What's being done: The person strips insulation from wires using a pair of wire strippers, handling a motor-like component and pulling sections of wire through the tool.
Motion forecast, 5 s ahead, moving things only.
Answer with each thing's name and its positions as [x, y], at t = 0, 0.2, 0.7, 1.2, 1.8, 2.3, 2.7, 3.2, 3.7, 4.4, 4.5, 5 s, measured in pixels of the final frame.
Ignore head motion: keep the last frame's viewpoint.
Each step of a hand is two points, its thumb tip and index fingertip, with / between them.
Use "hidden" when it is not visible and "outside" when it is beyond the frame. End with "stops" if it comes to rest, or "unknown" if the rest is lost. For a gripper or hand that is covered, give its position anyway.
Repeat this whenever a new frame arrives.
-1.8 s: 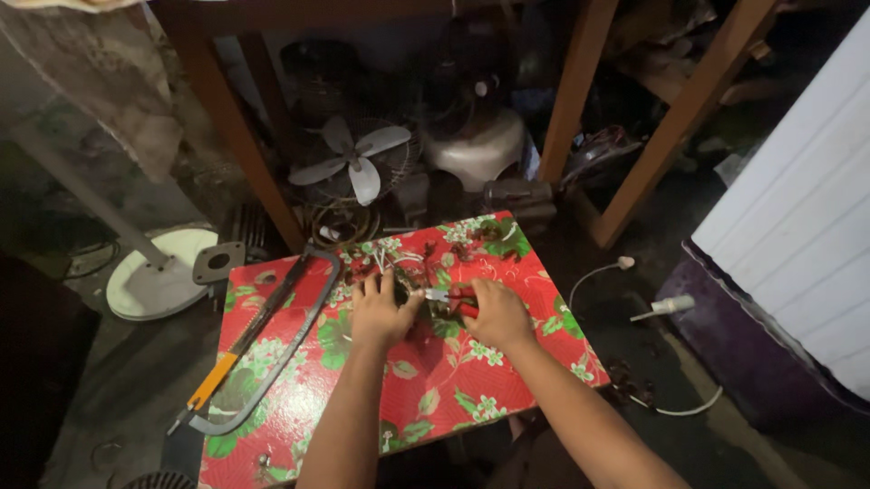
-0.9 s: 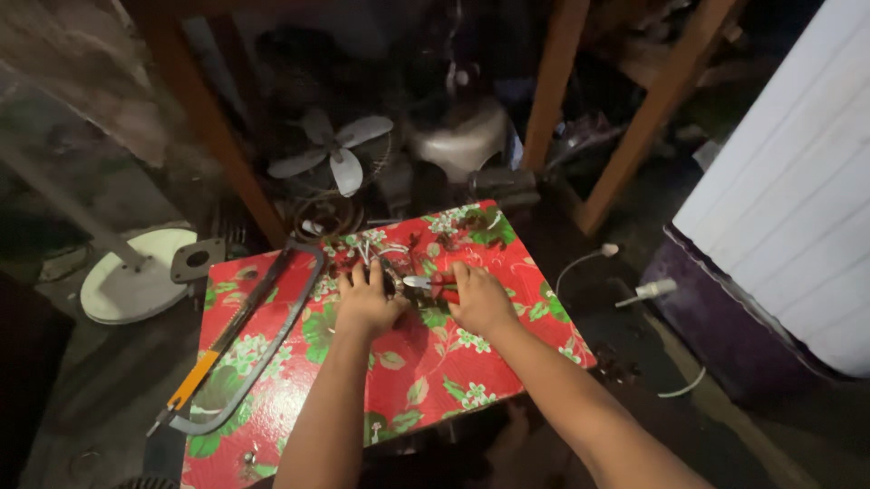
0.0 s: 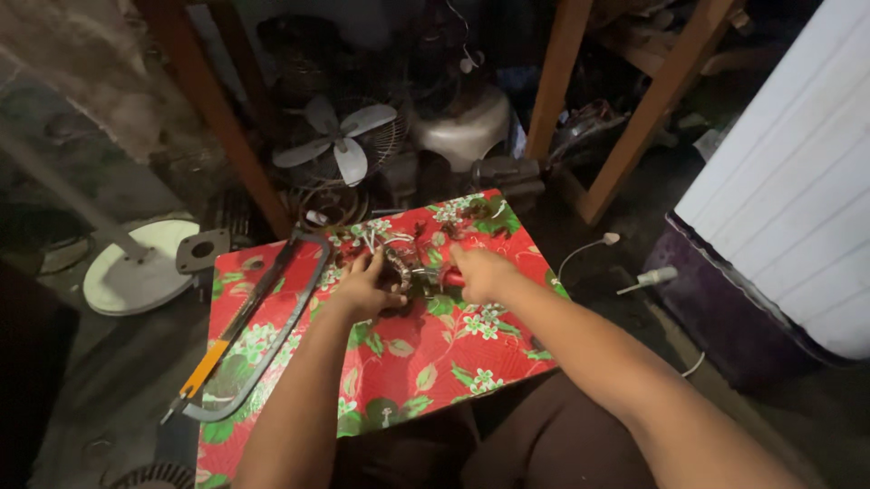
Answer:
red-handled cutting pliers: [444, 277] [448, 283] [446, 290] [440, 291] [439, 290] [438, 290] [440, 292] [440, 294] [462, 273] [443, 287] stops
left hand: [404, 306]/[376, 248] [400, 309]/[376, 250] [400, 299]/[395, 289] [397, 300]/[397, 286] [395, 303]/[395, 288] [395, 303]/[396, 287] [395, 307]/[396, 292] [401, 305]/[394, 283] stops
right hand: [471, 286]/[458, 259] [476, 289]/[461, 274] [473, 306]/[454, 285] [469, 308]/[447, 292] [467, 301]/[457, 283] [460, 312]/[456, 291] [462, 303]/[448, 281] [449, 307]/[458, 285] [459, 292]/[473, 275] [467, 303]/[459, 283] stops

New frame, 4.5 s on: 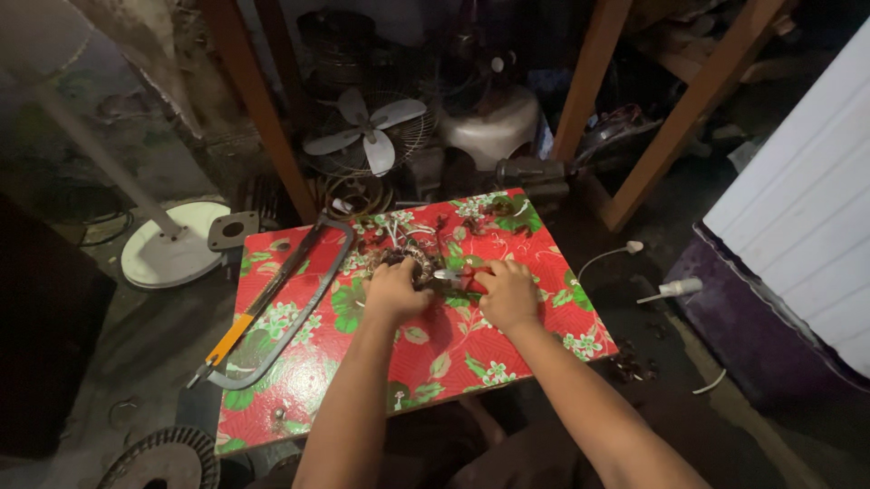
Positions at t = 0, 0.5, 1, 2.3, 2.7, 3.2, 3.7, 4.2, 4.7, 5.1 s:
left hand: [432, 295]/[413, 272] [431, 290]/[411, 272] [431, 287]/[411, 272] [435, 291]/[410, 272] [434, 291]/[412, 273] [434, 292]/[410, 274] [431, 278]/[407, 274] [431, 282]/[409, 264] [437, 281]/[435, 278] [443, 282]/[440, 283]
right hand: [486, 294]/[477, 277] [484, 292]/[472, 277] [482, 295]/[472, 278] [480, 295]/[473, 279] [477, 295]/[475, 263] [468, 293]/[476, 270] [477, 283]/[490, 262] stops

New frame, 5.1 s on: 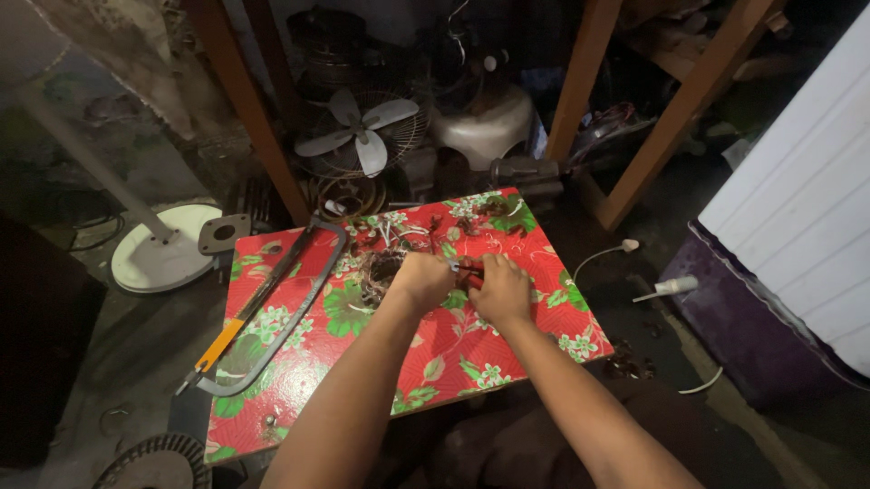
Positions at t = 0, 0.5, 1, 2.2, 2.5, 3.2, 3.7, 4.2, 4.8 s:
red-handled cutting pliers: [468, 272] [465, 272] [462, 265] [467, 258] [466, 253] [458, 263] [460, 258] [454, 270] [453, 270]
left hand: [437, 284]/[435, 286] [433, 277]/[427, 269] [417, 288]/[408, 275] [431, 286]/[427, 279] [424, 287]/[422, 275] [426, 254]/[419, 253] [416, 282]/[410, 266] stops
right hand: [473, 288]/[486, 264] [474, 291]/[484, 261] [476, 283]/[487, 262] [481, 283]/[479, 260] [481, 286]/[477, 257] [477, 287]/[468, 265] [482, 285]/[473, 260] [477, 284]/[468, 270] [478, 286]/[467, 271]

